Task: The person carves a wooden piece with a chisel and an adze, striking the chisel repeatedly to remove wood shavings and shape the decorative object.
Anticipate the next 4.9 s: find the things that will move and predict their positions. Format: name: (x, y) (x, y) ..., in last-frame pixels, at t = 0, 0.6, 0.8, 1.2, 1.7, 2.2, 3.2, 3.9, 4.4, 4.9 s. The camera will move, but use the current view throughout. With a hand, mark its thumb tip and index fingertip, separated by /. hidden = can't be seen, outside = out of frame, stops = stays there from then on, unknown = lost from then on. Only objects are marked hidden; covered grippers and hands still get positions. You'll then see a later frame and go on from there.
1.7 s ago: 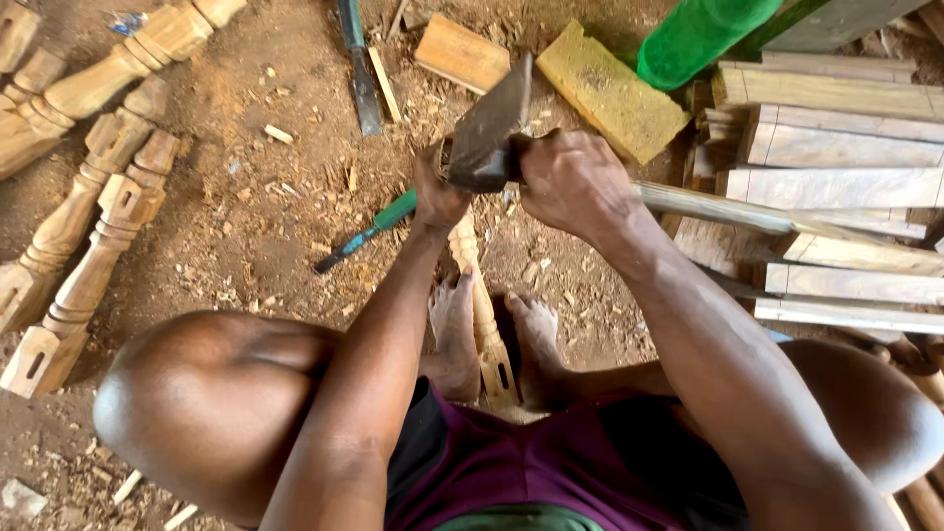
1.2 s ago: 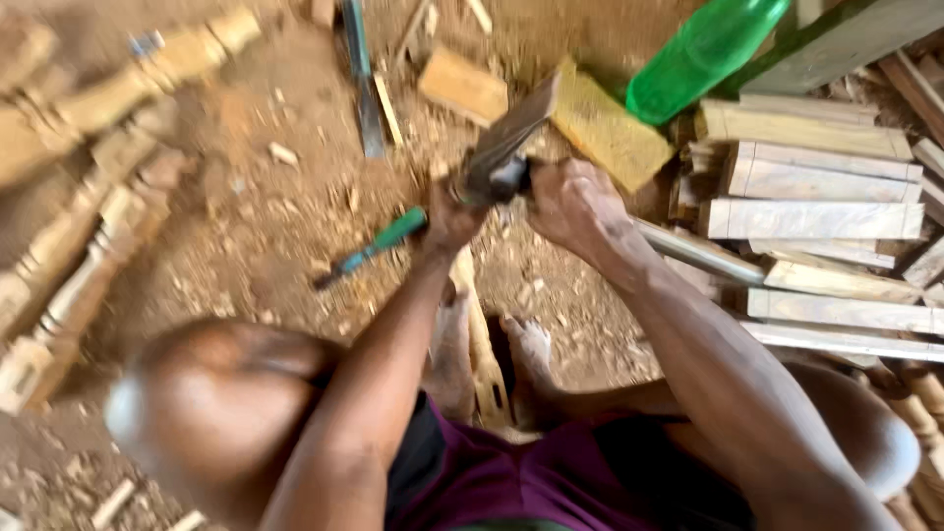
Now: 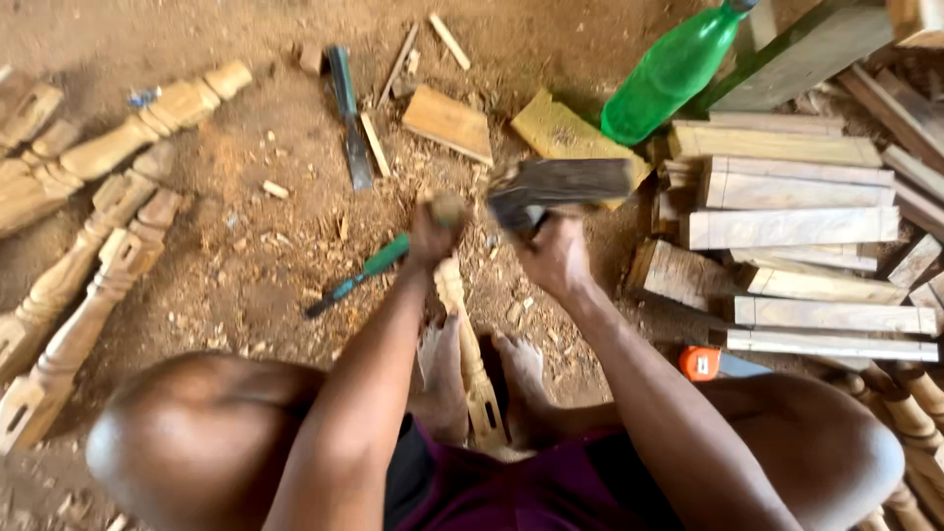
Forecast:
adze with wooden handle: (549, 195) (581, 267) (589, 253) (584, 254) (501, 184) (488, 187) (530, 191) (596, 266) (622, 259) (624, 264)
wide chisel with bright green handle: (445, 215) (435, 182) (422, 189) (430, 191) (443, 194) (440, 191) (434, 186) (432, 184) (457, 193) (418, 187)
left hand: (474, 191)/(464, 177) (471, 171)/(462, 180) (454, 177)/(448, 187) (458, 179)/(451, 190) (470, 192)/(470, 187) (471, 200)/(467, 179) (471, 188)/(464, 179) (475, 192)/(462, 192) (477, 188)/(462, 173) (452, 172)/(440, 178)
right hand: (517, 221)/(522, 217) (510, 241)/(515, 240) (521, 233)/(524, 227) (516, 233)/(517, 232) (520, 209)/(517, 200) (509, 200)/(501, 190) (503, 227)/(512, 209) (543, 237)/(535, 242) (558, 236)/(557, 234) (560, 237)/(559, 234)

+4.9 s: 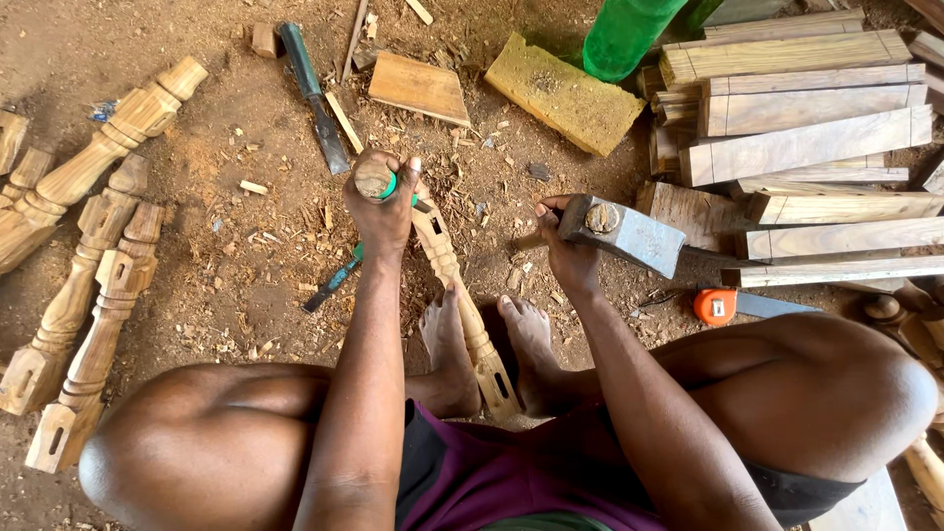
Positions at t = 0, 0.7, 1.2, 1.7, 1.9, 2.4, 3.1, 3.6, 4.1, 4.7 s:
adze with wooden handle: (614, 232) (608, 231) (495, 201) (542, 197) (538, 211) (511, 212) (571, 230) (587, 226) (597, 220) (504, 234)
wide chisel with bright green handle: (383, 186) (418, 202) (425, 215) (427, 226) (429, 208) (425, 208) (463, 255) (399, 201) (373, 213) (392, 219)
left hand: (416, 164)/(406, 172) (446, 185)/(433, 191) (452, 200)/(438, 181) (445, 195)/(434, 179) (450, 197)/(446, 198) (460, 209)/(454, 200) (480, 237)/(471, 250) (444, 182)/(436, 194) (395, 192)/(395, 198) (425, 201)/(417, 200)
right hand: (542, 213)/(542, 210) (525, 219)/(535, 210) (501, 206)/(502, 206) (504, 200)/(505, 209) (502, 205)/(503, 205) (518, 202)/(522, 185) (503, 209)/(500, 213) (521, 203)/(518, 206) (524, 204)/(529, 201) (462, 214)/(467, 203)

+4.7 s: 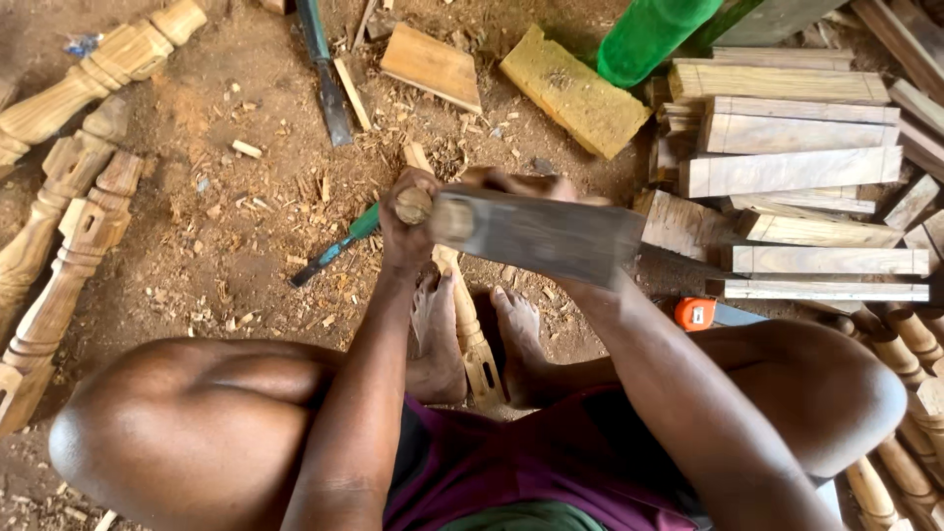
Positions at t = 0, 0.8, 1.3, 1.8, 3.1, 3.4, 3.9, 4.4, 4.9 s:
adze with wooden handle: (528, 233) (507, 209) (524, 188) (592, 225) (506, 220) (531, 222) (632, 232) (641, 249) (538, 234)
wide chisel with bright green handle: (411, 208) (427, 193) (432, 208) (464, 219) (428, 199) (432, 200) (438, 201) (421, 195) (451, 213)
left hand: (447, 193)/(439, 191) (463, 187)/(459, 173) (450, 194)/(454, 196) (498, 205)/(485, 200) (470, 190)/(456, 190) (446, 174)/(453, 172) (473, 196)/(461, 190) (461, 179)/(445, 183) (485, 207)/(478, 204)
right hand: (488, 209)/(494, 199) (500, 198)/(497, 185) (512, 199)/(501, 180) (516, 208)/(516, 207) (496, 220)/(507, 210) (501, 214)/(511, 200) (519, 199)/(525, 188) (521, 218)/(521, 208) (514, 215)/(515, 209)

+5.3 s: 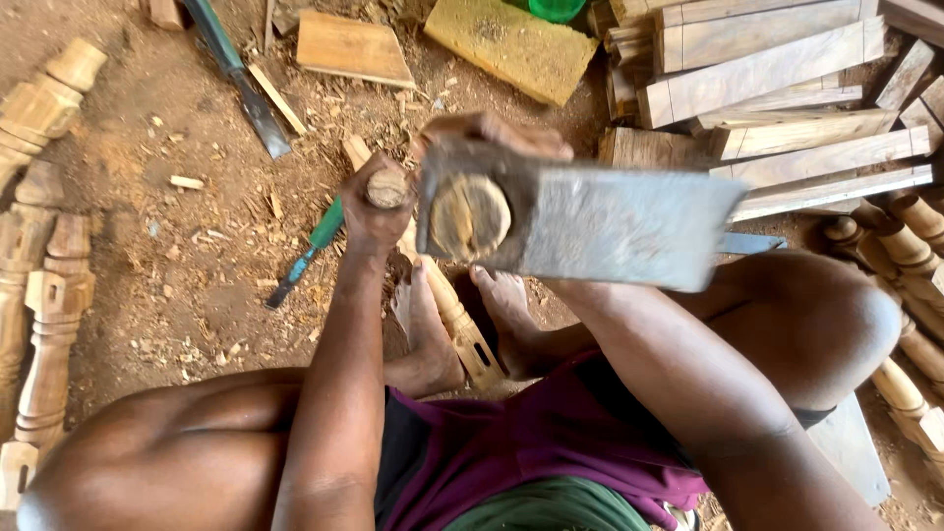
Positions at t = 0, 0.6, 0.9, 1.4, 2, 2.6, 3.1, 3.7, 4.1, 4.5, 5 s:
adze with wooden handle: (563, 218) (436, 175) (435, 153) (562, 175) (567, 153) (569, 166) (565, 177) (564, 160) (564, 161) (482, 90) (457, 123)
wide chisel with bright green handle: (386, 190) (369, 199) (383, 197) (390, 223) (352, 250) (311, 200) (317, 188) (322, 187) (320, 184) (347, 170) (354, 174)
left hand: (409, 177)/(390, 171) (396, 180)/(396, 187) (401, 187)/(400, 198) (423, 192)/(408, 192) (381, 244)/(356, 239) (350, 174)/(327, 171) (357, 158)/(349, 167) (365, 155)/(350, 166) (363, 154)/(353, 165) (387, 147)/(374, 144) (395, 158)/(382, 140)
right hand: (441, 184)/(439, 174) (448, 185)/(450, 182) (456, 175)/(458, 173) (483, 173)/(489, 173) (497, 160)/(496, 162) (494, 170)/(494, 170) (483, 175)/(486, 174) (481, 162)/(483, 163) (480, 164)/(482, 164) (429, 151)/(422, 130) (421, 158)/(428, 149)

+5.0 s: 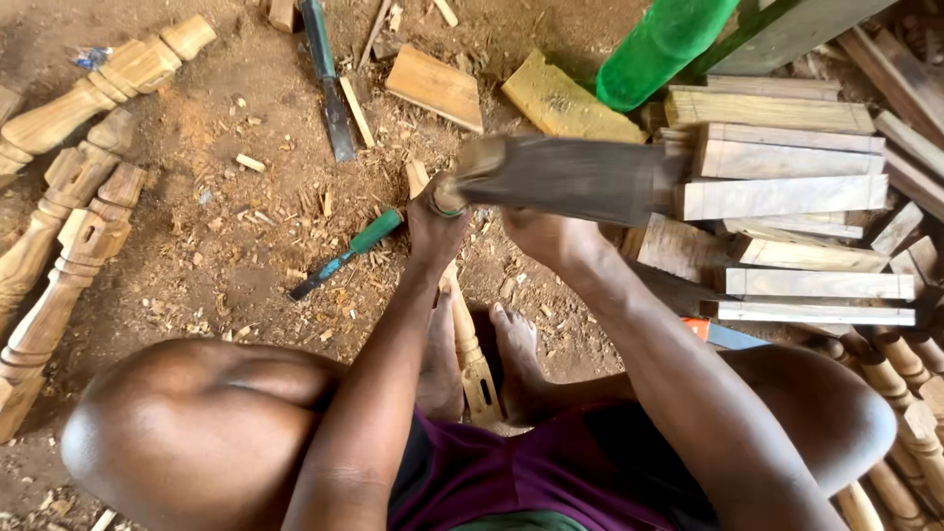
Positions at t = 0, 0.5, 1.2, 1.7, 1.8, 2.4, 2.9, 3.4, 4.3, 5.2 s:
adze with wooden handle: (549, 177) (606, 278) (605, 252) (610, 260) (615, 264) (624, 256) (609, 243) (612, 246) (576, 235) (508, 210)
wide chisel with bright green handle: (447, 199) (462, 226) (415, 208) hidden hidden hidden (382, 310) stops
narrow chisel with dark green handle: (348, 252) (348, 252) (348, 252) (348, 252) (360, 275) (408, 200) (503, 199) (485, 158) (434, 191) (468, 210)
left hand: (472, 197)/(466, 179) (485, 217)/(477, 210) (441, 215)/(424, 210) (397, 250)/(389, 211) (398, 259)/(396, 215) (428, 172)/(416, 176) (364, 175)/(368, 186) (406, 159)/(399, 155) (469, 208)/(457, 204) (466, 223)/(464, 214)
right hand: (511, 198)/(517, 193) (533, 257)/(521, 242) (537, 237)/(537, 236) (544, 246)/(545, 239) (548, 246)/(549, 240) (563, 237)/(565, 225) (556, 250)/(558, 204) (548, 245)/(549, 205) (509, 241)/(512, 214) (463, 247)/(468, 213)

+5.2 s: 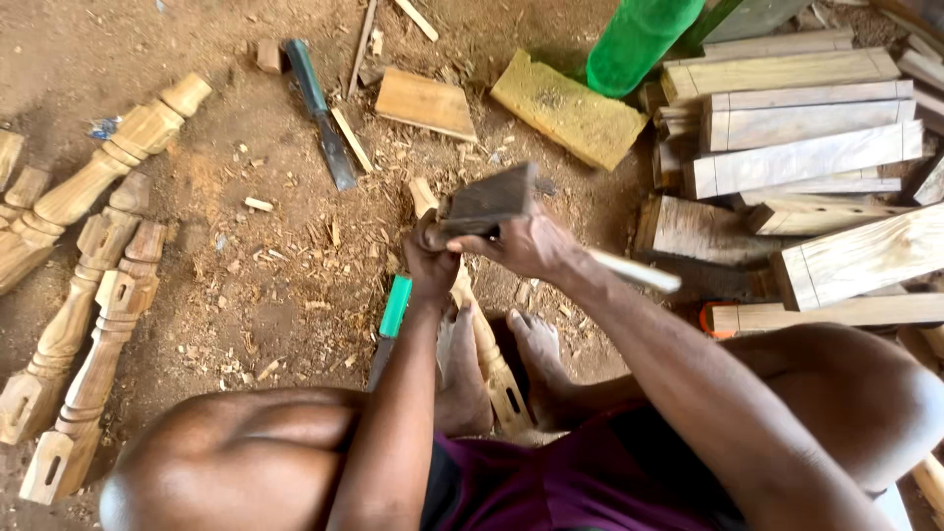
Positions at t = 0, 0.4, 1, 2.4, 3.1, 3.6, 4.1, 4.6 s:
adze with wooden handle: (501, 209) (586, 240) (591, 239) (488, 228) (594, 228) (556, 244) (549, 239) (588, 233)
narrow chisel with dark green handle: (437, 236) (412, 226) (359, 202) hidden (423, 219) (420, 235) (402, 202) (370, 207)
left hand: (462, 226)/(460, 217) (469, 211)/(470, 213) (453, 193)/(441, 195) (485, 235)/(477, 212) (481, 214)/(477, 205) (483, 223)/(472, 216) (470, 190)/(458, 195) (451, 178)/(433, 168)
right hand: (459, 255)/(462, 217) (520, 240)/(534, 213) (529, 239)/(534, 215) (447, 254)/(450, 217) (541, 235)/(545, 206) (492, 267)/(512, 211) (481, 253)/(495, 208) (530, 235)/(534, 216)

